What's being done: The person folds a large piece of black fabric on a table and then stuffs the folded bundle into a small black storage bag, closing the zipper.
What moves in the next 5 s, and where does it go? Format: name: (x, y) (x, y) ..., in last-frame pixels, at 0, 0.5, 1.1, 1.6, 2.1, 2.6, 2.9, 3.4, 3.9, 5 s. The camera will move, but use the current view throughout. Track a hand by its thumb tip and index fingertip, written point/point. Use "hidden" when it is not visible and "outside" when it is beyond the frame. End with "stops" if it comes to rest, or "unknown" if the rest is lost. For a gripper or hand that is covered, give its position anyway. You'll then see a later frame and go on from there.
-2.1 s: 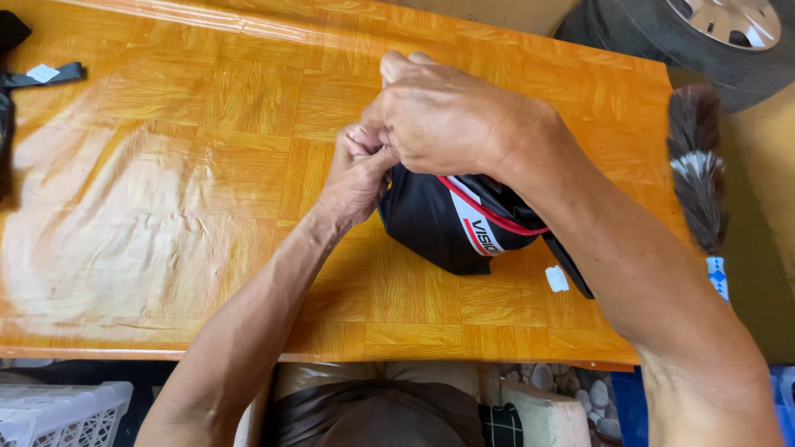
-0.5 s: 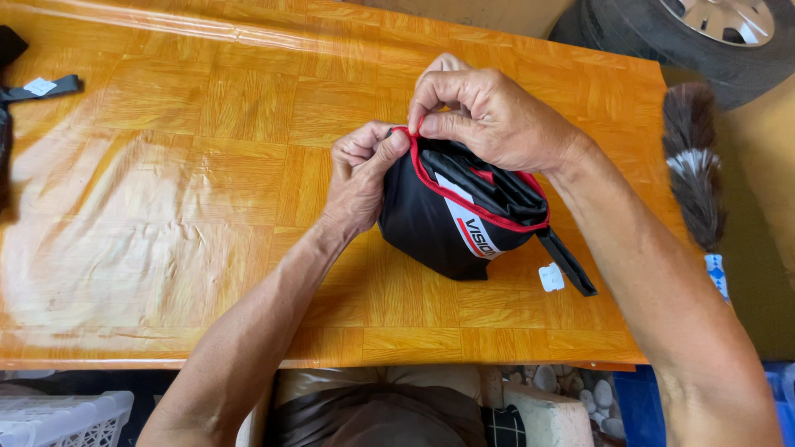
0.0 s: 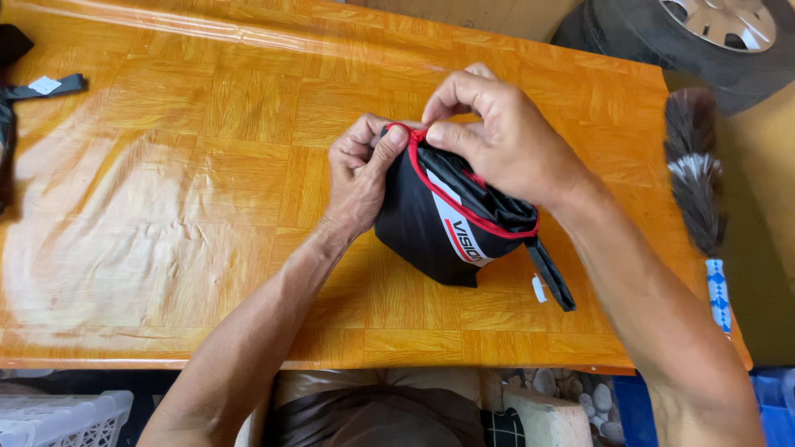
black storage bag with red zipper: (450, 206) (438, 211) (433, 215) (437, 216) (438, 215) (442, 218) stops
left hand: (400, 130)/(402, 145) (414, 156)/(403, 144) (419, 176)/(415, 136) (425, 170)/(417, 140) (426, 172)/(417, 141) (429, 170)/(421, 141) (427, 169)/(421, 143) (428, 171)/(403, 146) (422, 170)/(381, 163) (433, 198)/(416, 146)
right hand: (430, 132)/(428, 127) (434, 172)/(444, 178) (438, 176)/(439, 185) (434, 173)/(447, 157) (426, 188)/(427, 159) (434, 186)/(441, 156) (437, 186)/(443, 157) (427, 154)/(398, 139) (430, 145)/(423, 154) (451, 207)/(459, 171)

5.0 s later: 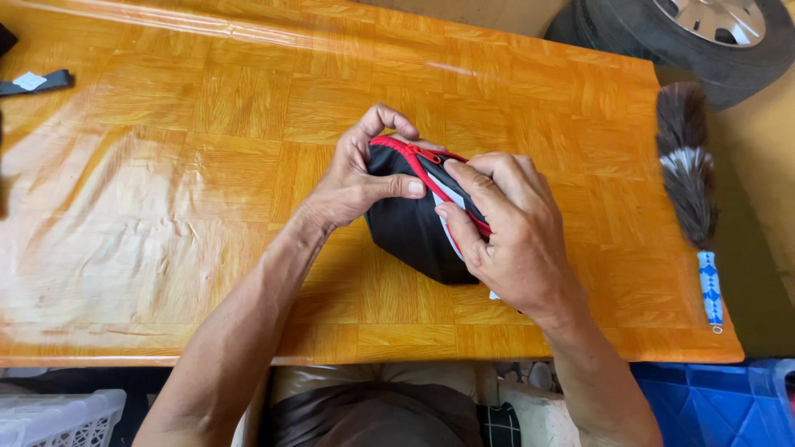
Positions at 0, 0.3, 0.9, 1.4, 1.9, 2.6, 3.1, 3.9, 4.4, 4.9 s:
left hand: (424, 192)/(407, 139) (423, 187)/(409, 142) (422, 190)/(409, 147) (426, 180)/(407, 152) (427, 180)/(409, 151) (426, 176)/(407, 153) (426, 179)/(401, 157) (422, 182)/(384, 163) (410, 159)/(387, 162) (404, 144)/(382, 153)
right hand: (442, 200)/(449, 163) (443, 196)/(437, 169) (438, 200)/(424, 166) (438, 191)/(427, 168) (440, 192)/(431, 173) (426, 194)/(442, 175) (425, 165)/(393, 150) (414, 157)/(385, 156) (434, 136)/(422, 156) (453, 148)/(449, 166)

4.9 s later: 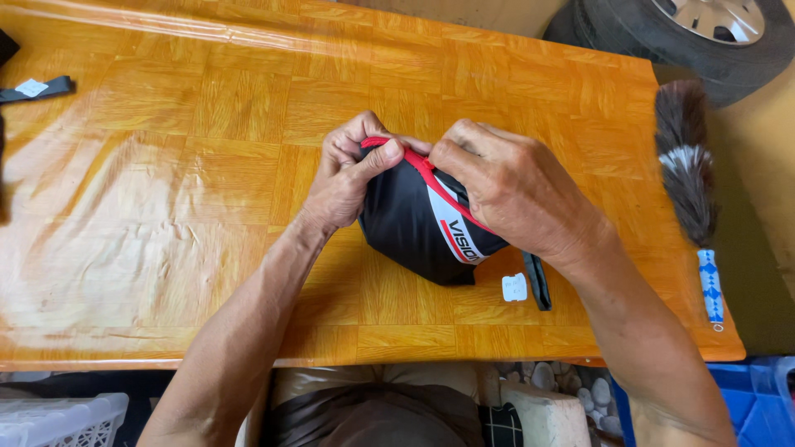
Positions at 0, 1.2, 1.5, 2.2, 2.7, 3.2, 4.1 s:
left hand: (401, 147)/(379, 156) (441, 208)/(421, 164) (442, 206)/(423, 161) (440, 202)/(426, 162) (440, 196)/(431, 160) (438, 193)/(427, 160) (440, 203)/(434, 164)
right hand: (449, 150)/(446, 168) (448, 219)/(446, 186) (444, 213)/(446, 193) (451, 212)/(461, 191) (449, 217)/(451, 193) (451, 211)/(451, 192) (449, 208)/(441, 192)

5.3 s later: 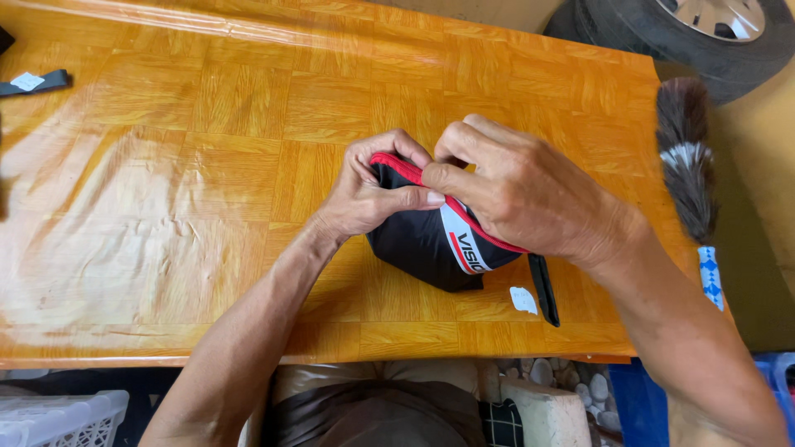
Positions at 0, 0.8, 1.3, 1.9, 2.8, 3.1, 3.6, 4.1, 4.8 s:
left hand: (441, 199)/(423, 177) (438, 200)/(423, 173) (439, 200)/(428, 175) (439, 200)/(430, 173) (436, 191)/(437, 160) (442, 182)/(442, 164) (439, 180)/(435, 151) (442, 200)/(440, 149) (446, 195)/(434, 152)
right hand: (431, 176)/(431, 175) (437, 165)/(427, 165) (449, 215)/(460, 188) (456, 207)/(447, 185) (448, 209)/(440, 182) (436, 223)/(438, 189) (440, 226)/(434, 194) (449, 206)/(443, 179) (454, 200)/(455, 185)

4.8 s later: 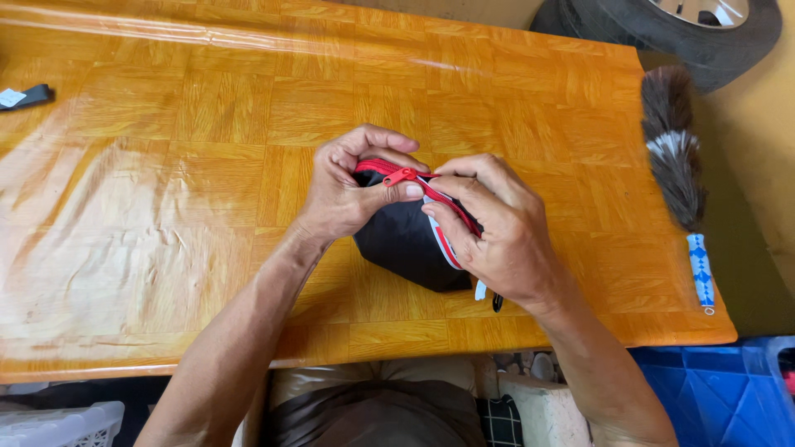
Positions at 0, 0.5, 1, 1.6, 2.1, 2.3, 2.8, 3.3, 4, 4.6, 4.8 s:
left hand: (423, 192)/(410, 150) (422, 193)/(409, 147) (423, 197)/(410, 149) (423, 196)/(409, 158) (423, 196)/(407, 160) (424, 200)/(408, 159) (419, 209)/(409, 158) (415, 213)/(413, 149) (422, 201)/(411, 148) (425, 200)/(410, 142) (421, 199)/(402, 130)
right hand: (428, 197)/(429, 181) (425, 201)/(424, 181) (430, 191)/(425, 185) (427, 204)/(437, 197) (429, 204)/(430, 192) (428, 201)/(430, 202) (431, 202)/(423, 200) (428, 192)/(423, 194) (423, 192)/(425, 195) (427, 198)/(423, 170) (412, 192)/(376, 182)

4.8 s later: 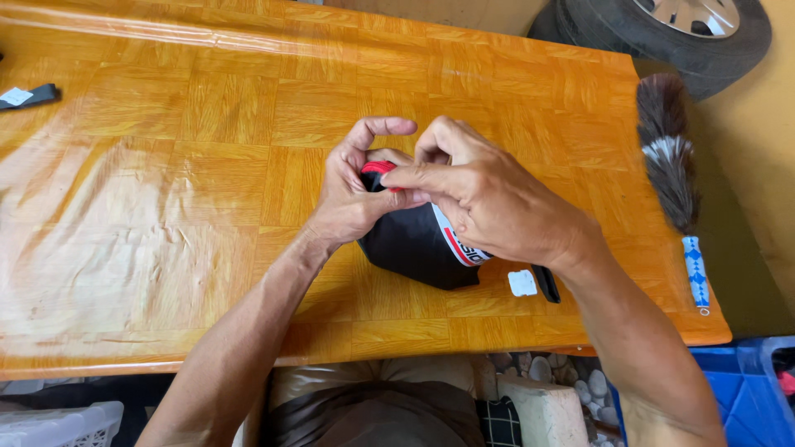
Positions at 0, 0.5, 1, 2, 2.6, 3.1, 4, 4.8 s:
left hand: (426, 199)/(408, 132) (430, 200)/(396, 170) (426, 197)/(391, 179) (436, 238)/(424, 199) (450, 219)/(440, 206) (453, 214)/(448, 205) (452, 213)/(447, 202) (442, 201)/(439, 192)
right hand: (419, 192)/(384, 181) (408, 190)/(417, 195) (429, 191)/(434, 199) (443, 231)/(453, 200) (446, 220)/(448, 193) (457, 209)/(469, 203) (463, 199)/(462, 197) (451, 191)/(445, 183)

